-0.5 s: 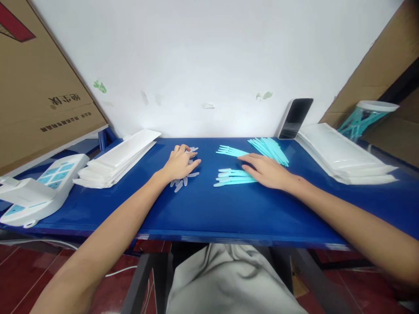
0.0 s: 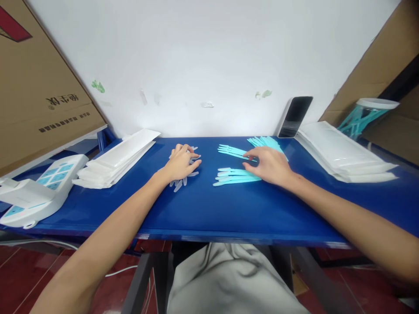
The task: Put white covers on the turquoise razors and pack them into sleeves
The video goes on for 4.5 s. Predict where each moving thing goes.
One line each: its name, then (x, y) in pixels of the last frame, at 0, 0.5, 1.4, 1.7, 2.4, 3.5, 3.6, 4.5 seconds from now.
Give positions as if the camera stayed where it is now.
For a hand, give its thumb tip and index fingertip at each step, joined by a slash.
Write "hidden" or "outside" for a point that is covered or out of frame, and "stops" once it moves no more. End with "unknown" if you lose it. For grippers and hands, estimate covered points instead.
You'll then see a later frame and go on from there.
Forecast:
turquoise razor: hidden (237, 157) (243, 158) (237, 161) (238, 159) (236, 162) (235, 162) (235, 166)
translucent white razor cover: hidden (205, 162) (204, 152) (212, 155) (216, 157) (222, 163) (222, 163) (221, 166)
left hand: (201, 161)/(200, 157) (206, 165)/(208, 165) (203, 154)/(208, 153) (213, 155)/(209, 151) (216, 159)/(213, 157) (218, 166)/(218, 165) (218, 166)/(218, 166) (212, 163)/(215, 159)
right hand: (246, 162)/(244, 159) (244, 164)/(238, 162) (248, 159)/(244, 160) (241, 162)/(239, 165) (244, 161)/(237, 160) (244, 164)/(235, 163) (244, 165)/(236, 164) (239, 168)/(232, 166)

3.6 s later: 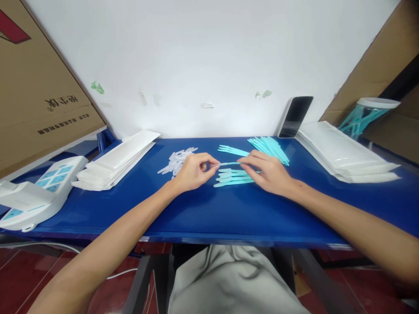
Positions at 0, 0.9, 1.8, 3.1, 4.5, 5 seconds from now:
translucent white razor cover: hidden hidden hidden (207, 165) (213, 158) (216, 163)
left hand: (219, 167)/(219, 167) (213, 164)/(215, 160) (190, 161)/(191, 159) (208, 166)/(204, 167) (210, 163)/(204, 168) (212, 167)/(202, 171)
right hand: (245, 166)/(236, 165) (239, 169)/(233, 167) (242, 164)/(237, 162) (251, 162)/(245, 165) (245, 160)/(235, 156) (248, 159)/(240, 159)

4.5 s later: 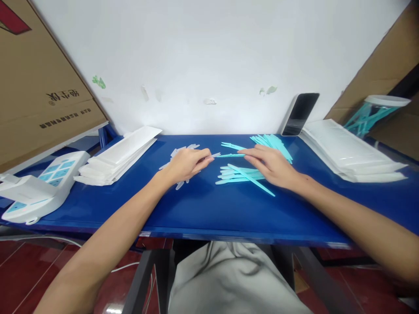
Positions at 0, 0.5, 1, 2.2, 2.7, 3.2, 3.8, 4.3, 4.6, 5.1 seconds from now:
turquoise razor: (238, 155) (239, 156) (238, 157) (239, 154) (239, 159) (239, 160) (241, 162) (239, 166) hidden hidden
translucent white razor cover: (215, 155) (218, 160) (218, 160) (219, 156) (223, 159) (224, 161) (228, 162) (226, 166) hidden hidden
left hand: (212, 160)/(206, 165) (214, 164)/(204, 168) (215, 164)/(204, 167) (219, 159)/(216, 162) (221, 162)/(218, 165) (223, 164)/(219, 169) (213, 165)/(212, 156) (200, 160)/(193, 164) (202, 172)/(197, 170) (199, 170)/(195, 170)
right hand: (248, 157)/(238, 153) (251, 157)/(242, 157) (250, 158)/(244, 158) (249, 158)/(241, 157) (247, 161)/(239, 160) (244, 164)/(237, 163) (245, 162)/(245, 165) (245, 165)/(243, 167) (242, 168)/(240, 167) (241, 172)/(235, 170)

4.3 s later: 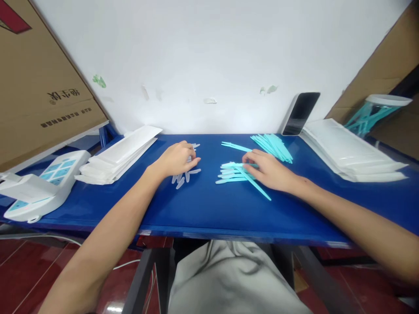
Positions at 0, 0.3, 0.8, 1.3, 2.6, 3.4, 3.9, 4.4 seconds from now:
translucent white razor cover: hidden hidden (197, 169) (203, 167) (206, 163) stops
left hand: (200, 159)/(193, 163) (202, 172)/(197, 169) (199, 169)/(196, 169) (206, 170)/(205, 168) (206, 162)/(207, 163) stops
right hand: (245, 165)/(243, 166) (242, 167)/(240, 167) (241, 171)/(235, 170) (240, 171)/(231, 169) (244, 169)/(235, 170) (241, 172)/(240, 172) (240, 169)/(238, 167) (242, 164)/(237, 154)

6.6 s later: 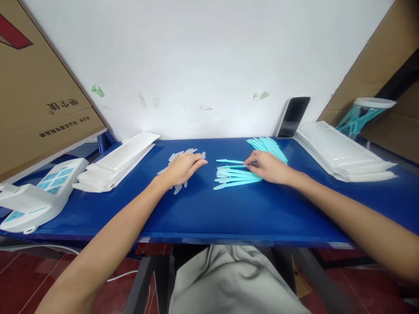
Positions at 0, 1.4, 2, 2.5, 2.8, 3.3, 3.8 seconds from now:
turquoise razor: (244, 166) (237, 161) (235, 162) (235, 166) (235, 164) (235, 171) (235, 171)
translucent white razor cover: (204, 156) (213, 160) (219, 164) (222, 167) (223, 166) (222, 170) (222, 170)
left hand: (206, 161)/(197, 170) (208, 163)/(207, 163) (214, 169)/(208, 172) (219, 171)/(211, 176) (211, 165)/(211, 162) (189, 153)/(190, 158) (195, 157)/(194, 162)
right hand: (249, 166)/(243, 167) (244, 162)/(240, 163) (242, 164)/(237, 163) (238, 168)/(232, 167) (240, 166)/(238, 166) (239, 171)/(239, 173) (238, 173)/(239, 175)

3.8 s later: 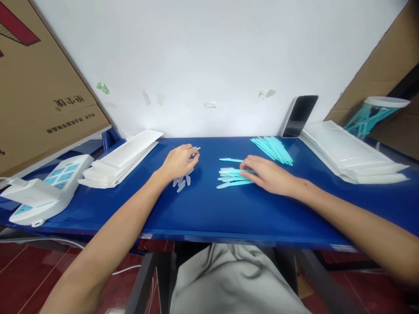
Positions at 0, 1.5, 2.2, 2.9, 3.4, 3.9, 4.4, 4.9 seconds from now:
left hand: (199, 155)/(197, 161) (196, 154)/(195, 158) (191, 155)/(195, 150) (199, 157)/(201, 151) (203, 158)/(207, 158) (201, 160)/(206, 160) stops
right hand: (242, 173)/(243, 174) (244, 169)/(237, 168) (243, 167)/(235, 162) (241, 167)/(237, 165) (243, 166)/(239, 168) (242, 169)/(237, 166) (243, 167)/(238, 164) (246, 162)/(239, 160)

